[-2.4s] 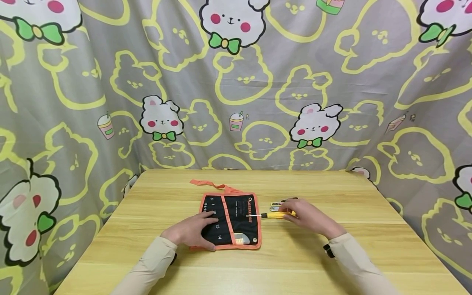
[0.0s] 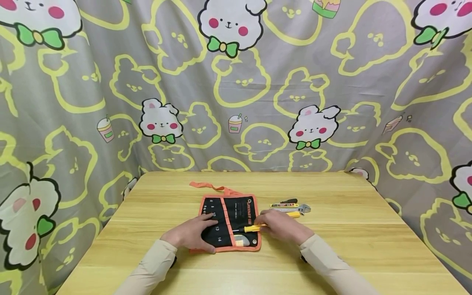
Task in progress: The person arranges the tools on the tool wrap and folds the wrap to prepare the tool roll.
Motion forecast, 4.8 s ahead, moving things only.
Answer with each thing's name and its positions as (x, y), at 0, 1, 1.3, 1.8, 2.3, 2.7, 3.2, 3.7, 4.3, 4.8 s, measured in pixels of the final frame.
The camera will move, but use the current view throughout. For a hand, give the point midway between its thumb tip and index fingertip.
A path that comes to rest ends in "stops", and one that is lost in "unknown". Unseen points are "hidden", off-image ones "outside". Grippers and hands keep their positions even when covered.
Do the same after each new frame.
yellow-handled screwdriver: (249, 229) (244, 229) (243, 229) (243, 229) (241, 228) (239, 229) stops
right hand: (257, 230) (250, 232) (250, 232) (249, 231) (247, 231) (245, 232) (244, 232) (241, 232) (234, 233) (236, 232)

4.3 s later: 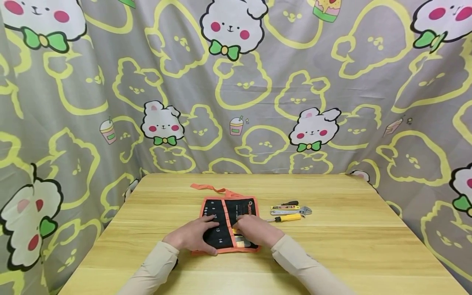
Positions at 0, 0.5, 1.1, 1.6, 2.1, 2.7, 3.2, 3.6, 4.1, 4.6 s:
right hand: (235, 235) (237, 234) (241, 233) (237, 233) (238, 231) (278, 218) (300, 217) (298, 218) (294, 221) (294, 223)

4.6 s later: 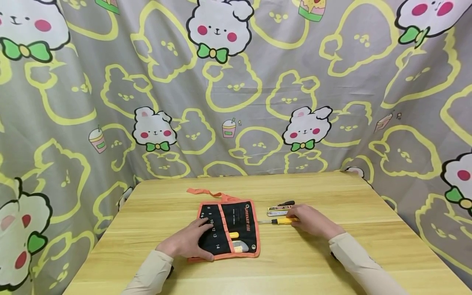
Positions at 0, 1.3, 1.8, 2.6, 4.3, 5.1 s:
yellow-handled screwdriver: (280, 220) (258, 217) (250, 223) (243, 225) (237, 226) (235, 227)
right hand: (290, 224) (268, 220) (259, 225) (250, 228) (244, 228) (241, 230)

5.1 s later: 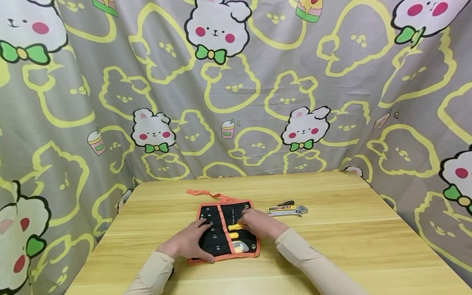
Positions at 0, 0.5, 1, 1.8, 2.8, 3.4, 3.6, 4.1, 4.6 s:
right hand: (241, 231) (237, 229) (235, 230) (240, 229) (234, 230) (231, 230) (231, 230) (232, 228) (242, 222)

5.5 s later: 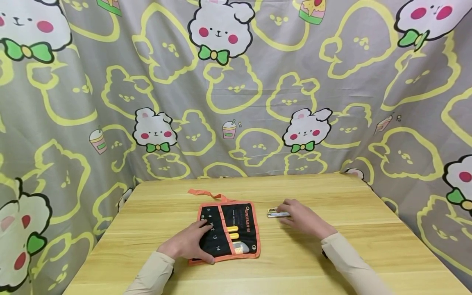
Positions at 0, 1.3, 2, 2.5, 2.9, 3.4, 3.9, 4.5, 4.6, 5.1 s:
silver adjustable wrench: (281, 215) (288, 214) (288, 217) (288, 219) (287, 220) (284, 217) (273, 214) (255, 217) (252, 217) (247, 220)
right hand: (279, 218) (300, 215) (300, 220) (298, 222) (299, 225) (293, 220) (283, 216) (267, 219) (264, 220) (258, 223)

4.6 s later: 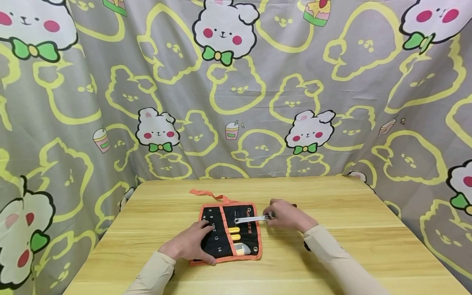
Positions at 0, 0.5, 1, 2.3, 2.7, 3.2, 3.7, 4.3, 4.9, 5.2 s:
silver adjustable wrench: (255, 219) (249, 222) (247, 222) (240, 223) (238, 223) stops
right hand: (266, 221) (260, 225) (257, 224) (249, 225) (246, 225) (243, 226) (239, 226) (237, 227) (245, 222) (246, 222)

